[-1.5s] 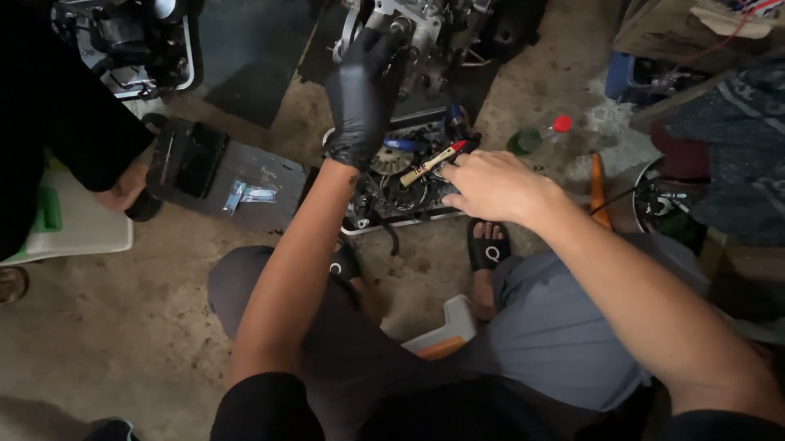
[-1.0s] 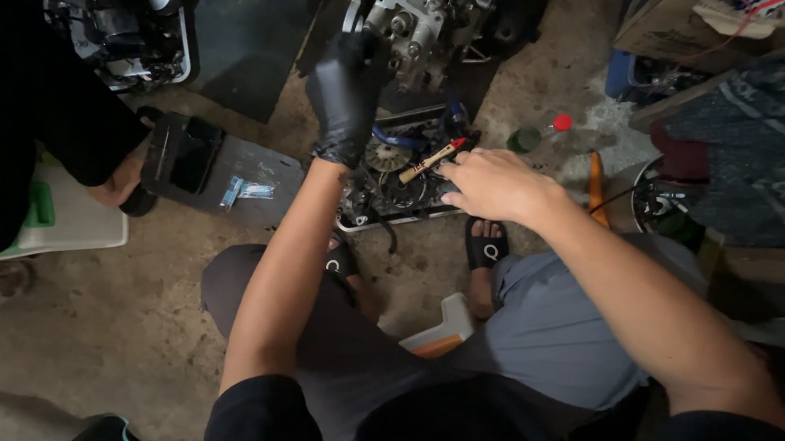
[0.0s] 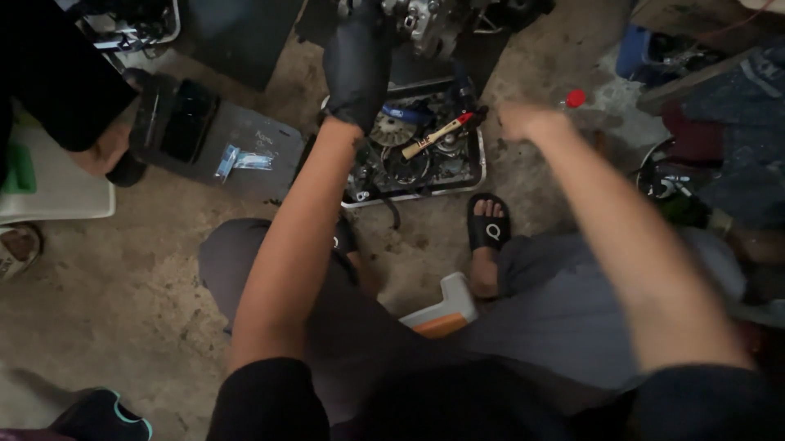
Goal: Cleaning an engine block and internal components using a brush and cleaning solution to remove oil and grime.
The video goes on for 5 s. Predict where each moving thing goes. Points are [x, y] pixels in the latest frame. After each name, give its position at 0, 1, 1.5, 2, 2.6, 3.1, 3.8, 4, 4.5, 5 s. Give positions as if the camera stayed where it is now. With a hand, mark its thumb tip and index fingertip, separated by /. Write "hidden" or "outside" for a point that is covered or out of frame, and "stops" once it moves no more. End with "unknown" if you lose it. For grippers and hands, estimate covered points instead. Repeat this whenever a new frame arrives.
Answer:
wooden paintbrush with red-tipped handle: [438, 135] [433, 137] [431, 190] [431, 187] [437, 194] [447, 197] [459, 199] [458, 194] stops
left hand: [395, 16]/[384, 18] [347, 3]/[357, 32] [363, 15]/[373, 17] [366, 28]/[363, 18] [404, 55]/[401, 31] [403, 62]/[401, 46] [397, 54]/[395, 34] [396, 42]/[397, 47] [398, 45]/[394, 49] [386, 45]/[398, 46]
right hand: [507, 131]/[509, 135] [453, 133]/[450, 133] [496, 172]/[494, 179] [467, 176]/[490, 190] [476, 180]/[496, 197] [479, 184]/[501, 199] [491, 196]/[493, 199] [486, 191]/[490, 197] [482, 193]/[489, 197] [475, 194]/[489, 201]

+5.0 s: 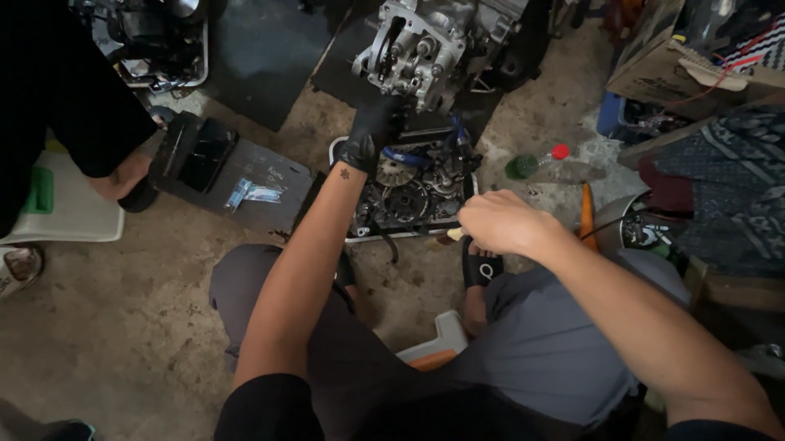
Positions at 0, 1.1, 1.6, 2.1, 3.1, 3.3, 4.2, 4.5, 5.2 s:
left hand: [398, 100]/[408, 101] [405, 99]/[408, 106] [405, 97]/[406, 105] [408, 96]/[404, 99] [410, 104]/[406, 93] [407, 105]/[406, 95] [412, 104]/[407, 97] [416, 107]/[406, 108] [414, 99]/[412, 102]
right hand: [476, 234]/[489, 240] [477, 240]/[489, 244] [475, 243]/[491, 245] [477, 248]/[489, 244] [496, 230]/[496, 245] [497, 231]/[498, 245] [500, 232]/[497, 246] [475, 238]/[489, 247] [503, 232]/[496, 248]

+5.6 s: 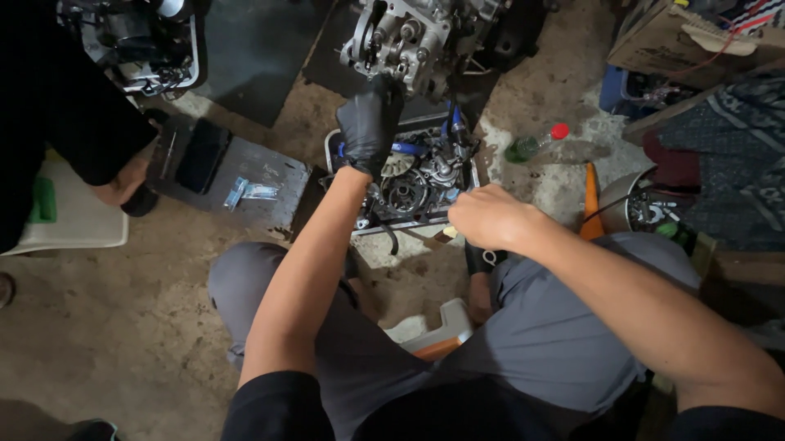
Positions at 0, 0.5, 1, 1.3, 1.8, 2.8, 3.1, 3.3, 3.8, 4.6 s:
wooden paintbrush with red-tipped handle: [450, 230] [449, 230] [450, 230] [449, 229] [454, 230] [433, 112] [444, 125] [440, 120] [416, 117] [406, 113]
left hand: [397, 83]/[391, 87] [396, 82]/[393, 90] [394, 101]/[396, 100] [399, 87]/[390, 79] [395, 85]/[397, 84] [390, 97]/[404, 96] [400, 93]/[397, 78] [392, 91]/[407, 81] [395, 94]/[401, 79] [387, 86]/[383, 89]
right hand: [494, 216]/[489, 232] [494, 217]/[488, 233] [468, 230]/[479, 233] [493, 218]/[486, 234] [499, 219]/[490, 232] [447, 117]/[443, 109] [455, 127]/[455, 117] [452, 125]/[452, 114] [428, 122]/[420, 112] [414, 123]/[406, 110]

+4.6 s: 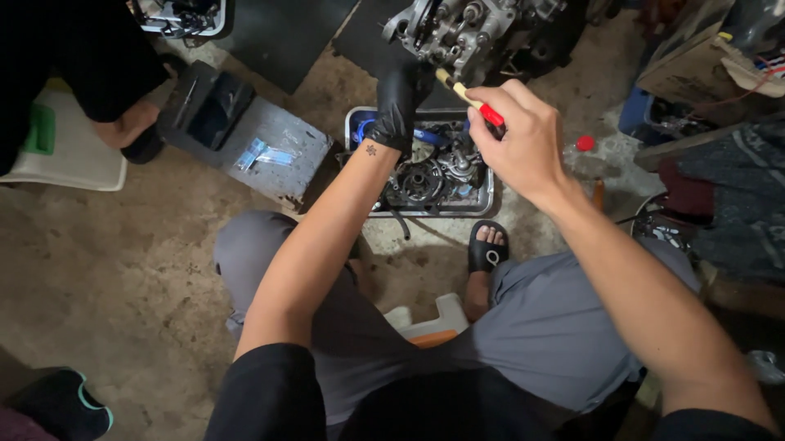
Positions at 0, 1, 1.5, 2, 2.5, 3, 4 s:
wooden paintbrush with red-tipped handle: [467, 96] [463, 108] [476, 120] [482, 125] [485, 126] stops
left hand: [428, 70]/[423, 72] [429, 51]/[440, 35] [442, 38]/[436, 67] [436, 44]/[436, 63] [413, 37]/[419, 57] [407, 40]/[416, 61] [399, 44]/[399, 50]
right hand: [474, 108]/[469, 92] [468, 105]/[464, 104] [476, 116]/[479, 118] [487, 121]/[486, 121] [488, 120]/[487, 124] stops

